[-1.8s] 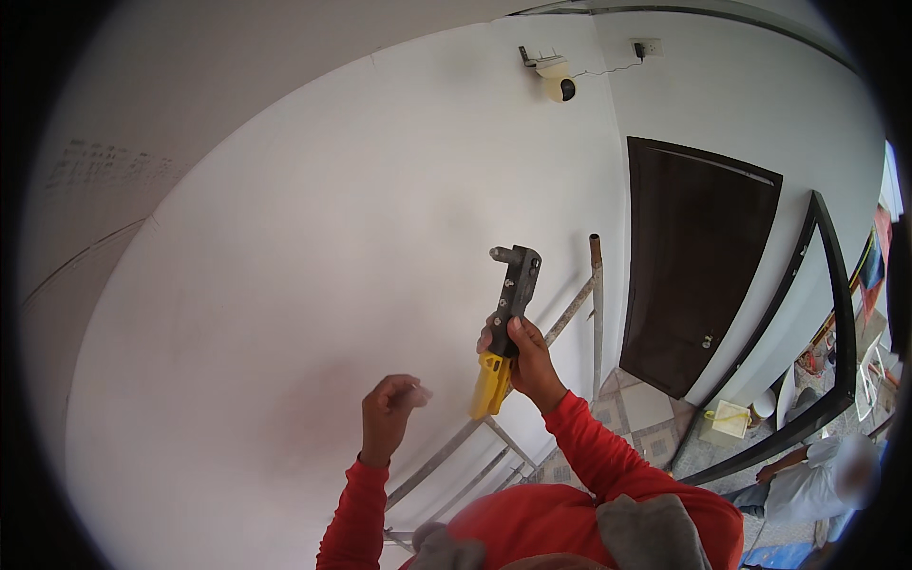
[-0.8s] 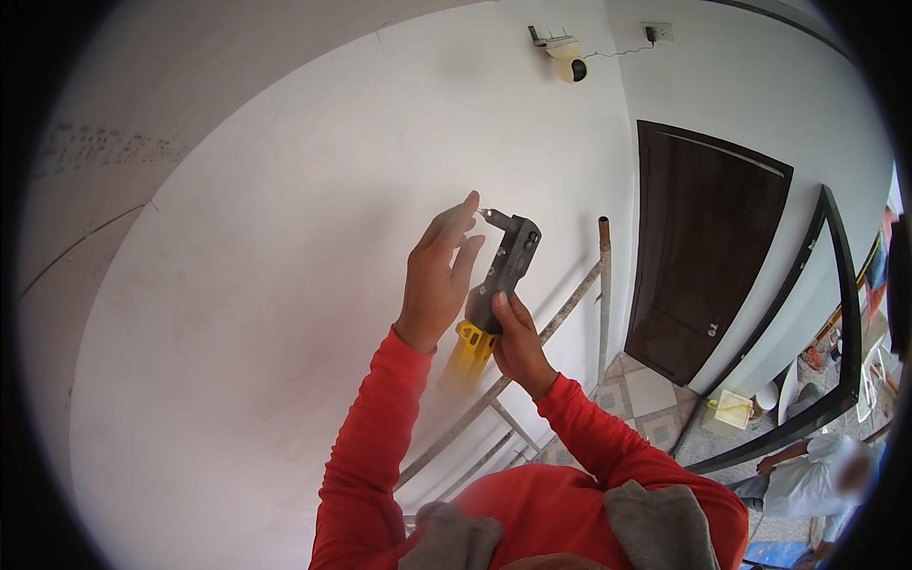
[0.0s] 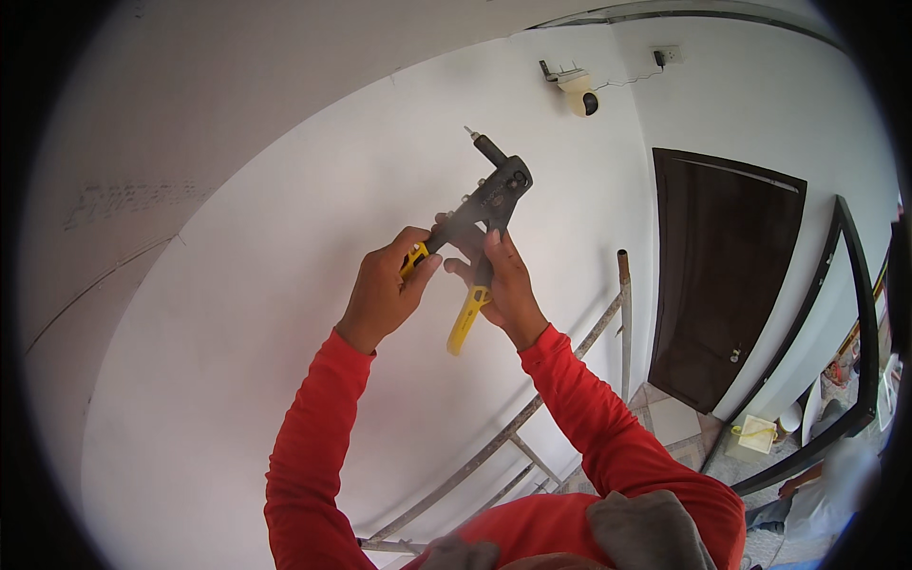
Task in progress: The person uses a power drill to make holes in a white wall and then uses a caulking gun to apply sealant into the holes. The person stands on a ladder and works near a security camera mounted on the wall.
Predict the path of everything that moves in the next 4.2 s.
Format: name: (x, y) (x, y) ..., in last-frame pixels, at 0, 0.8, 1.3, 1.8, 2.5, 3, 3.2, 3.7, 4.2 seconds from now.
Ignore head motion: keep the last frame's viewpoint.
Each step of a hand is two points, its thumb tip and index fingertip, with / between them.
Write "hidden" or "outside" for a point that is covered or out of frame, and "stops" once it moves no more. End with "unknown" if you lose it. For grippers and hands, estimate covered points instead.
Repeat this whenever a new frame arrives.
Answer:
black hand riveter with yellow handles: (470, 221) (463, 109) (451, 101) (432, 99) (454, 104) (448, 107) (444, 105) (433, 103) (430, 107)
small silver blind rivet: (469, 131) (497, 8) hidden hidden hidden hidden hidden hidden hidden
left hand: (436, 258)/(429, 244) (408, 127)/(402, 103) (415, 174)/(360, 92) (376, 185)/(338, 121) (396, 122)/(350, 150) (392, 113)/(350, 128) (411, 158)/(355, 126) (380, 182)/(351, 120) (393, 132)/(352, 139)
right hand: (497, 228)/(468, 202) (515, 88)/(459, 65) (499, 60)/(437, 53) (494, 49)/(425, 41) (440, 127)/(428, 116) (461, 96)/(411, 84) (480, 83)/(409, 81) (462, 69)/(415, 88) (452, 58)/(412, 93)

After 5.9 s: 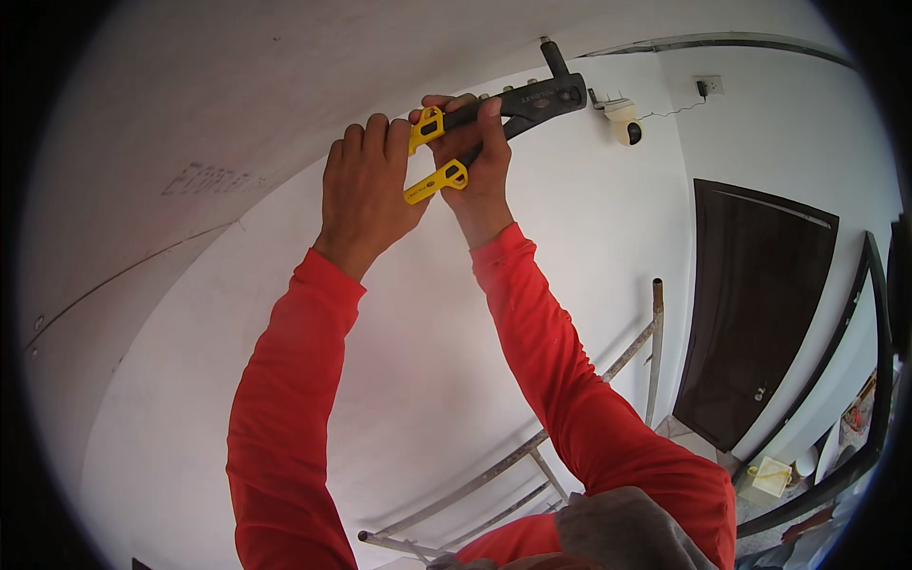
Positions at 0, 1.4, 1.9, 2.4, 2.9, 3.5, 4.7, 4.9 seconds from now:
black hand riveter with yellow handles: (482, 125) (628, 347) (666, 387) (669, 435) (685, 488) (670, 503) (676, 259) (675, 235)
left hand: (416, 183)/(400, 134) (602, 373)/(589, 367) (614, 412)/(608, 410) (642, 476)/(641, 465) (609, 472)/(622, 461) (601, 491)/(614, 484) (594, 413)/(583, 413) (593, 413)/(582, 414)
right hand: (498, 99)/(454, 108) (609, 359)/(609, 335) (666, 421)/(667, 410) (656, 459)/(665, 452) (677, 499)/(686, 498) (670, 516)/(672, 510) (689, 268)/(695, 262) (679, 244)/(685, 236)

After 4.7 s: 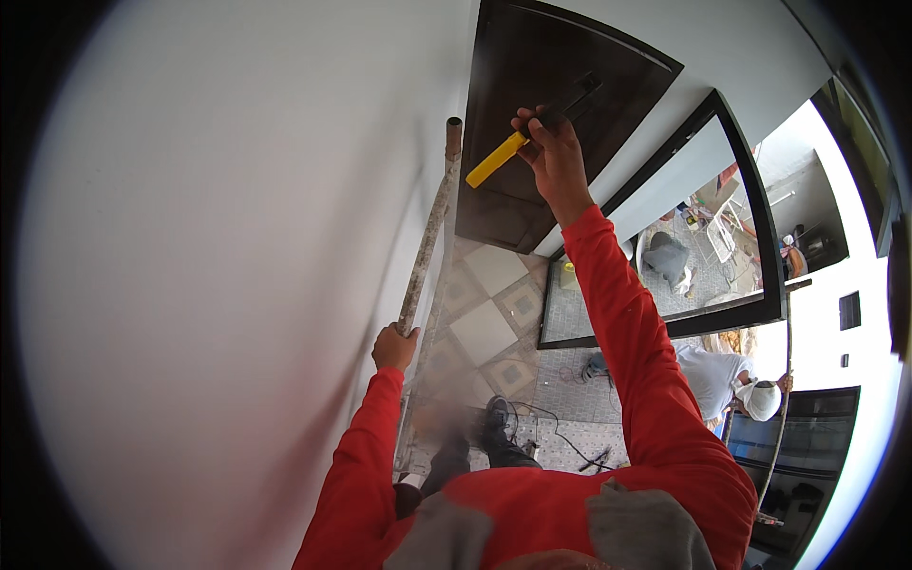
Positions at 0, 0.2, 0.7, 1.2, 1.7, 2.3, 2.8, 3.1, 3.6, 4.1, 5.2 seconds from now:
black hand riveter with yellow handles: (539, 125) (494, 72) (444, 65) (437, 82) (440, 107) (515, 93) (602, 88) stops
orange corded power drill: hidden hidden hidden hidden hidden (593, 481) (621, 497) (667, 458) (699, 241) (675, 155) outside
left hand: (418, 330)/(402, 333) (417, 333)/(402, 337) (418, 334)/(404, 338) (417, 335)/(403, 339) (417, 334)/(403, 339) (407, 330)/(394, 336) (407, 329)/(392, 334) (411, 329)/(396, 330) (337, 286)/(316, 251) unknown
right hand: (534, 126)/(540, 114) (491, 81)/(501, 69) (466, 77)/(469, 67) (459, 99)/(464, 95) (468, 125)/(473, 116) (618, 495)/(590, 469) (646, 509)/(628, 484) (689, 478)/(681, 444) (698, 315)/(679, 250) (693, 217)/(648, 172) outside

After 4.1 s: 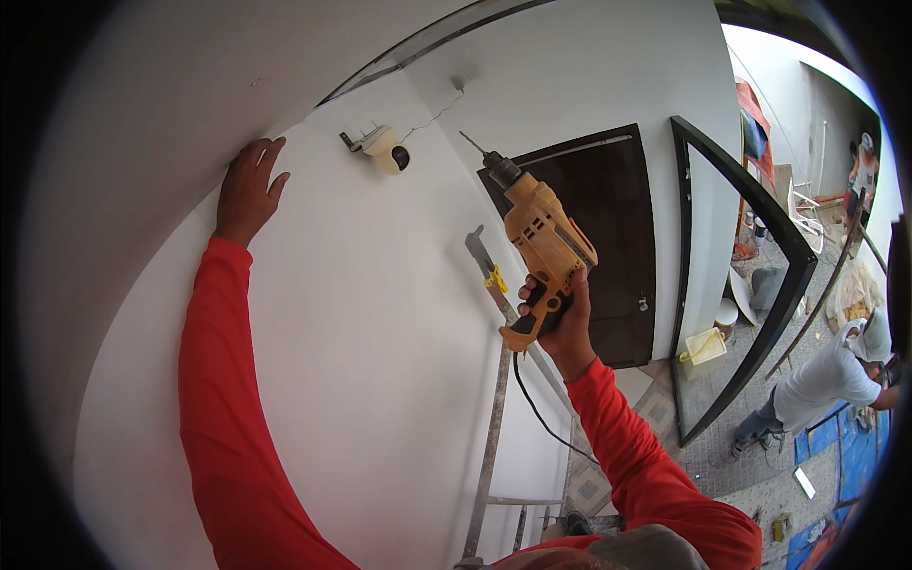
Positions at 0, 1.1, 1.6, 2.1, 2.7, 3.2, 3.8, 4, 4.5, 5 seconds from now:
orange corded power drill: (546, 239) (444, 136) (440, 135) (442, 131) (434, 134) (435, 131) stops
left hand: (281, 174)/(278, 138) (283, 187)/(281, 138) (282, 187)/(279, 140) (312, 109)/(345, 67) (311, 93)/(345, 50) (308, 95)/(335, 54) (312, 91)/(340, 50) (308, 94)/(333, 52) (304, 93)/(323, 55) (310, 90)/(332, 52)
right hand: (584, 265)/(541, 261) (473, 153)/(434, 153) (467, 150)/(430, 150) (471, 144)/(430, 147) (455, 149)/(423, 148) (460, 144)/(419, 147) (454, 147)/(421, 147) (455, 147)/(423, 146) (459, 143)/(425, 141) (464, 141)/(428, 138)

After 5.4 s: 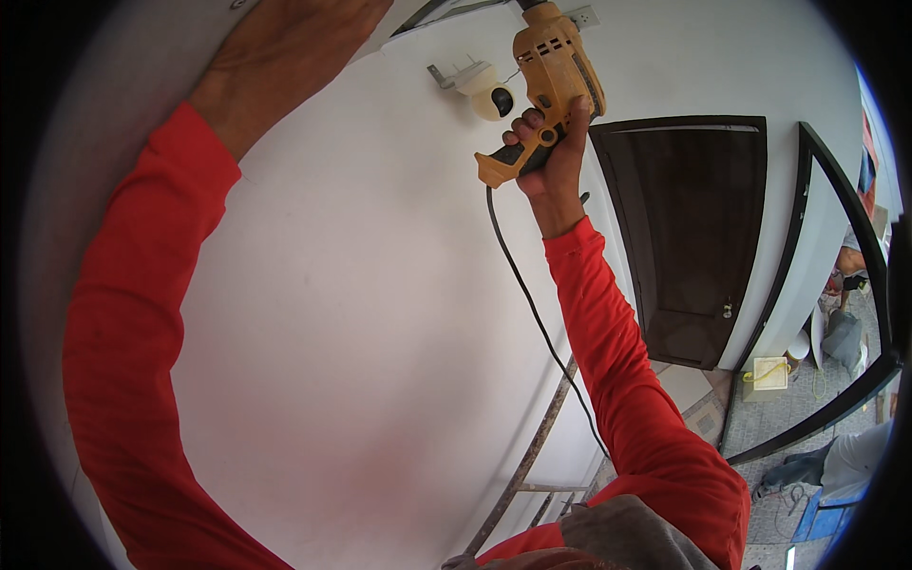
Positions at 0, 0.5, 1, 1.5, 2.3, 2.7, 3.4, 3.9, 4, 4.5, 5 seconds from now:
orange corded power drill: (554, 74) (543, 62) (544, 62) (541, 53) (540, 49) (543, 50) (541, 52) (544, 55) (551, 62) (640, 204) (769, 467)
right hand: (587, 102)/(538, 92) (576, 78)/(527, 78) (577, 83)/(531, 79) (572, 74)/(527, 72) (570, 69)/(522, 73) (577, 68)/(530, 73) (573, 70)/(527, 69) (578, 73)/(528, 73) (582, 80)/(530, 79) (668, 242)/(627, 227) (751, 499)/(769, 478)

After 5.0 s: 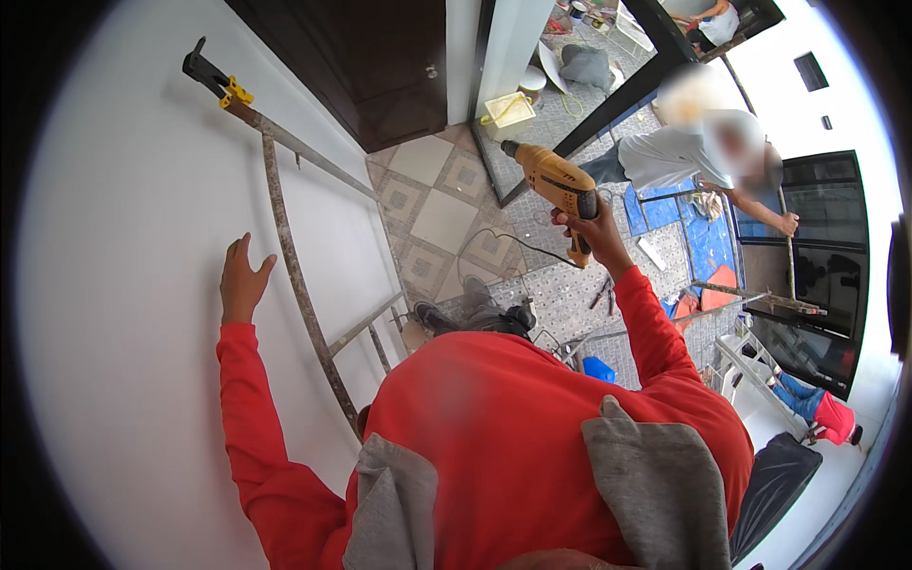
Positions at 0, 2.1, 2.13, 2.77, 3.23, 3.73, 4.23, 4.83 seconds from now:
black hand riveter with yellow handles: (217, 83) (217, 83) (217, 83) (217, 83) (215, 68) (318, 145) (488, 254) (453, 247)
orange corded power drill: (560, 182) (563, 372) (562, 370) hidden hidden hidden (637, 322) (637, 322)
left hand: (268, 256)/(242, 233) (319, 298)/(301, 297) (318, 297)/(302, 297) (324, 293)/(317, 300) (330, 295)/(321, 300) (319, 294)/(313, 301) (375, 397)/(375, 395) (387, 395)/(386, 394)
right hand: (561, 219)/(567, 192) (590, 389)/(568, 357) (591, 388)/(568, 356) (276, 128)/(276, 101) (198, 69)/(218, 51) (323, 96)/(313, 110) (485, 227)/(484, 233) (441, 223)/(439, 219)

